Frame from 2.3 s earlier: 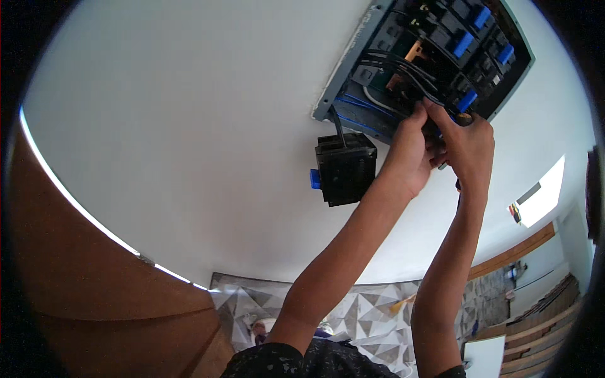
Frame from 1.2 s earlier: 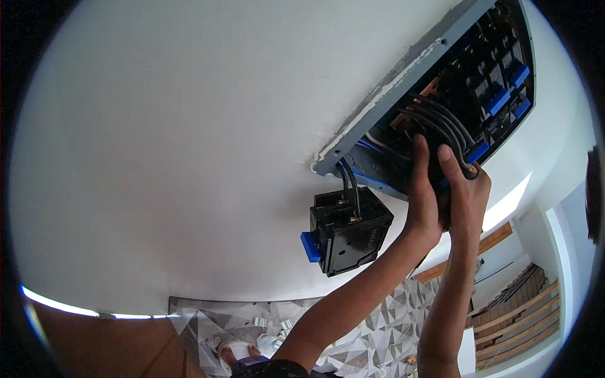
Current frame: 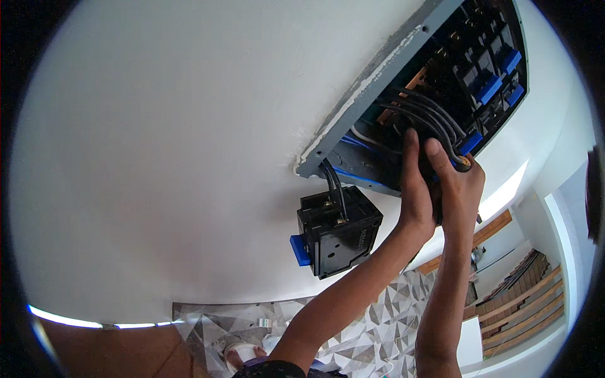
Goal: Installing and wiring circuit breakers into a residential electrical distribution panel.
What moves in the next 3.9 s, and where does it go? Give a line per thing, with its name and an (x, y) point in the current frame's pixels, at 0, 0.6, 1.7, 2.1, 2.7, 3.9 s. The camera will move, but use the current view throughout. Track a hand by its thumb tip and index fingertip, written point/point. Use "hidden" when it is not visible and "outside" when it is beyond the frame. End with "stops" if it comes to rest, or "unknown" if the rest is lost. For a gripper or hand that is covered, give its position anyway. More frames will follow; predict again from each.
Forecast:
black circuit breaker with blue switch: (426, 163) (431, 165) (443, 156) (339, 123) stops
black and yellow screwdriver: (460, 166) (466, 163) (498, 242) (494, 194) (490, 214) (446, 197)
left hand: (408, 138)/(432, 132) (413, 137)/(438, 130) (427, 141)/(448, 145) (307, 103)/(329, 103) (299, 120)/(294, 121) (251, 241)/(221, 201)
right hand: (427, 146)/(438, 146) (431, 148)/(440, 146) (450, 161)/(449, 156) (469, 233)/(471, 216) (478, 215)/(484, 219) (438, 195)/(451, 196)

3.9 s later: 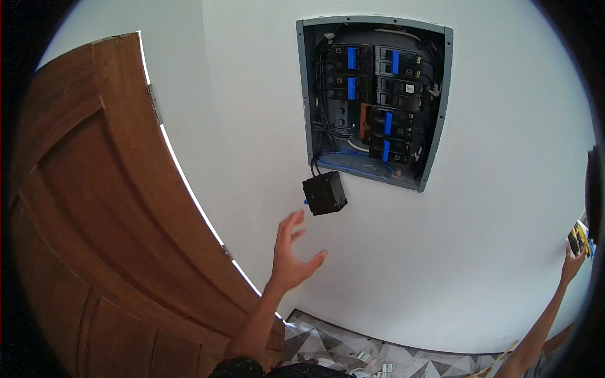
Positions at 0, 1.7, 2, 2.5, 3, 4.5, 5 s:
black circuit breaker with blue switch: (324, 193) (356, 159) (358, 152) (358, 149) (346, 140) (337, 141) (371, 153)
left hand: (325, 250)/(304, 212) (328, 156)/(325, 123) (329, 125)/(334, 112) (350, 182)/(343, 161) (348, 143)/(359, 138) (346, 134)/(375, 135) (352, 146)/(370, 141)
right hand: (573, 242)/(585, 242) (374, 175)/(361, 147) (375, 171)/(363, 140) (379, 165)/(374, 137) (383, 151)/(386, 120) (382, 145)/(385, 118) (384, 176)/(387, 153)

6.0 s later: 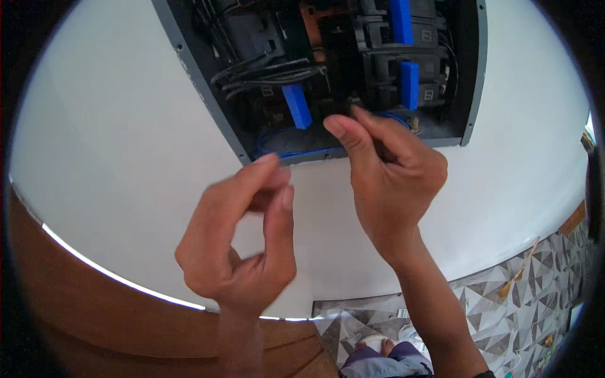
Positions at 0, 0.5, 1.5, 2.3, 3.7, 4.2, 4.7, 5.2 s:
black circuit breaker with blue switch: (291, 102) (293, 104) (269, 86) (268, 94) (274, 89) (268, 74) (261, 81) (276, 87)
left hand: (283, 202)/(263, 159) (308, 134)/(280, 43) (297, 113)/(284, 42) (294, 116)/(283, 43) (291, 114)/(280, 37) (282, 101)/(276, 27) (282, 102)/(267, 35) (280, 116)/(273, 40)
right hand: (338, 127)/(349, 121) (350, 129)/(352, 125) (408, 226)/(412, 226) (365, 220)/(356, 175) (318, 117)/(291, 148) (309, 107)/(282, 146) (302, 104)/(288, 138) (315, 94)/(299, 136)

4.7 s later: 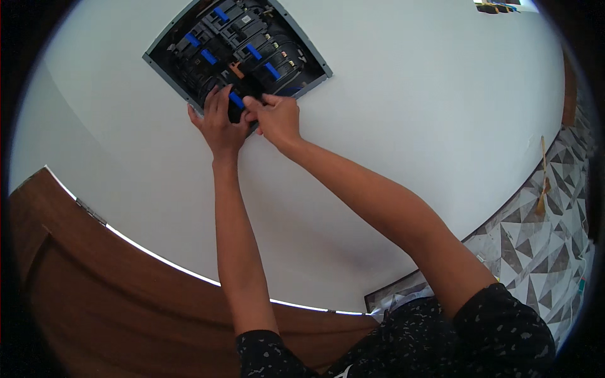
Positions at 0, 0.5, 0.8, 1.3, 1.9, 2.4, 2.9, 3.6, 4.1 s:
black circuit breaker with blue switch: (235, 99) (241, 100) (244, 99) (247, 101) (246, 97) (250, 103) (250, 100) stops
left hand: (247, 106)/(231, 85) (249, 112)/(234, 86) (251, 111)/(234, 87) (257, 109)/(238, 85) (260, 103)/(237, 82) (258, 111)/(238, 88) (259, 105)/(238, 86) stops
right hand: (248, 99)/(250, 112) (252, 96)/(254, 111) (257, 99)/(274, 107) (260, 97)/(291, 55) (257, 88)/(283, 44) (240, 95)/(262, 111) (235, 84)/(258, 95) (260, 81)/(279, 88) (227, 111)/(253, 107)

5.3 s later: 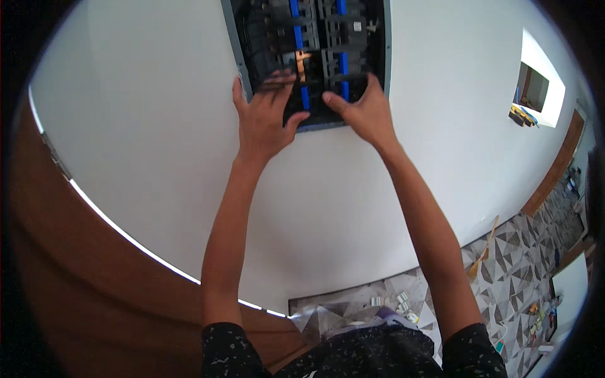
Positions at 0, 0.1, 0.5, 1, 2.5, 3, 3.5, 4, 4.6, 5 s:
left hand: (305, 113)/(293, 77) (305, 113)/(294, 78) (300, 111)/(294, 83) (308, 130)/(284, 117) (262, 92)/(273, 102) (260, 114)/(261, 113) (256, 79)/(251, 80) (248, 94)/(246, 97) (265, 90)/(251, 77) (266, 93)/(253, 79)
right hand: (329, 96)/(362, 78) (327, 98)/(362, 76) (316, 103)/(364, 83) (339, 95)/(370, 76) (312, 92)/(371, 68) (341, 100)/(361, 69) (329, 104)/(321, 73) (335, 97)/(320, 71) (331, 104)/(326, 70) (333, 105)/(327, 71)

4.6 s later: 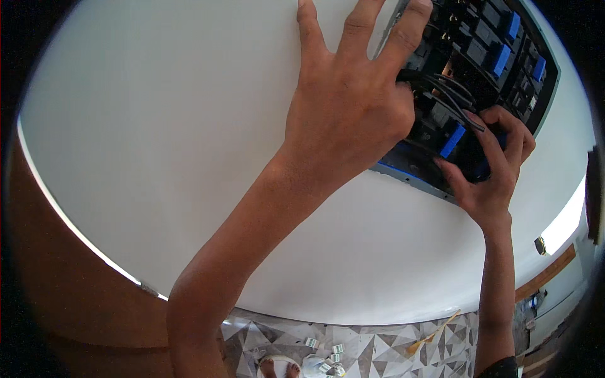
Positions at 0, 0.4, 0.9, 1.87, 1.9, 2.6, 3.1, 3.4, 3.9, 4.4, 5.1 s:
black circuit breaker with blue switch: (442, 132) (442, 131) (442, 132) (427, 138) (425, 137) (422, 128) (408, 123) (418, 131) (427, 131) (448, 137) (448, 137)
left hand: (402, 83)/(395, 48) (395, 89)/(390, 54) (390, 97)/(389, 62) (423, 155)/(447, 135) (423, 149)/(444, 128) (421, 192)/(436, 159) (427, 127)/(410, 124) (431, 128)/(415, 126) (419, 128)/(409, 131) (384, 151)/(382, 144) (357, 204)/(402, 182)
right hand: (441, 160)/(468, 117) (444, 162)/(469, 119) (446, 160)/(468, 118) (455, 170)/(488, 158) (449, 165)/(482, 155) (445, 164)/(477, 155) (459, 154)/(457, 152) (457, 158)/(456, 160) (479, 163)/(485, 161) (461, 187)/(474, 181) outside/(338, 373)

